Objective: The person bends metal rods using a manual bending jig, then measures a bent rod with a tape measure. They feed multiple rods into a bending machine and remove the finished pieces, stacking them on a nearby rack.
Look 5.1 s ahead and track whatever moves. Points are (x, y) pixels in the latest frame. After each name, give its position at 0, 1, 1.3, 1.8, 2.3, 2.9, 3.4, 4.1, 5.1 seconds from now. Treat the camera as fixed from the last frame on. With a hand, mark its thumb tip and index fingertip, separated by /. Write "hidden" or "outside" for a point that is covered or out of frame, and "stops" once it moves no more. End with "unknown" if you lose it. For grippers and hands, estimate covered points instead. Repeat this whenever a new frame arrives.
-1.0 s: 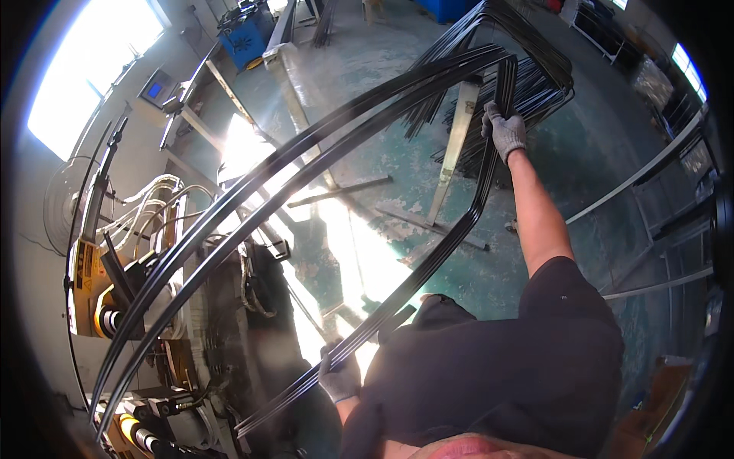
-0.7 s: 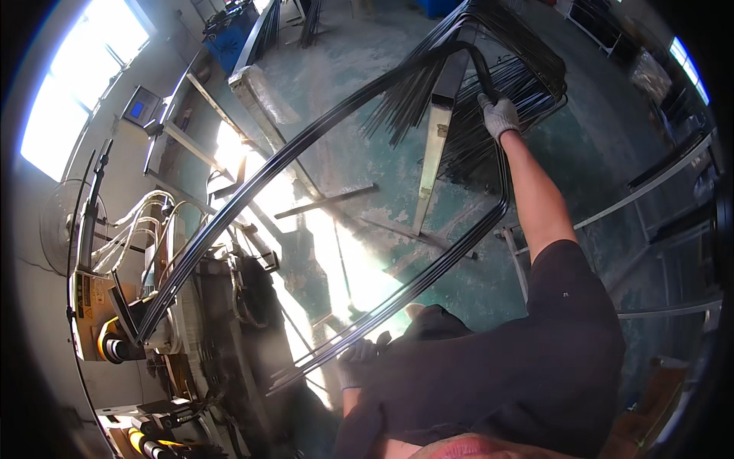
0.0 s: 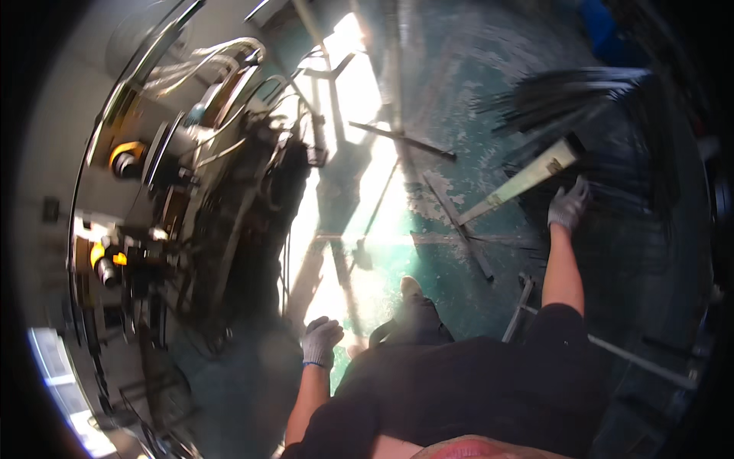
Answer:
bundle of straight black metal rods: hidden hidden hidden hidden hidden hidden hidden outside (203, 431)
left hand: (329, 323)/(331, 319) (317, 444)/(317, 442) outside outside outside outside outside outside (197, 454)/(194, 449)
right hand: (554, 195)/(566, 185) (292, 350)/(294, 347) (263, 428)/(260, 421) outside outside outside outside (255, 439)/(251, 436) (211, 399)/(202, 386)

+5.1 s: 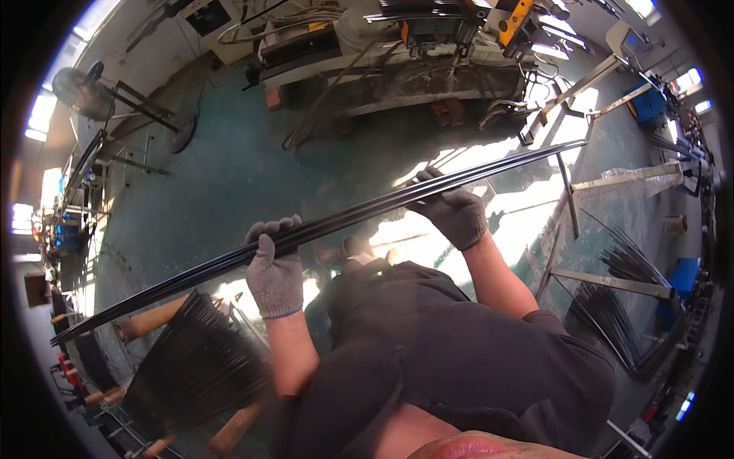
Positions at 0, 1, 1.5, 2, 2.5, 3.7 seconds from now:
bundle of straight black metal rods: (350, 215) (412, 28) (430, 11) (428, 10) (417, 18) (366, 19)
left hand: (258, 240)/(259, 225) (214, 74)/(223, 68) (300, 16)/(309, 15) (289, 19)/(301, 20) (310, 21)/(323, 20) (144, 122)/(149, 116)
right hand: (451, 196)/(429, 169) (531, 29)/(526, 32) (507, 10)/(503, 11) (524, 11)/(520, 14) (495, 30)/(491, 25) (461, 133)/(451, 139)

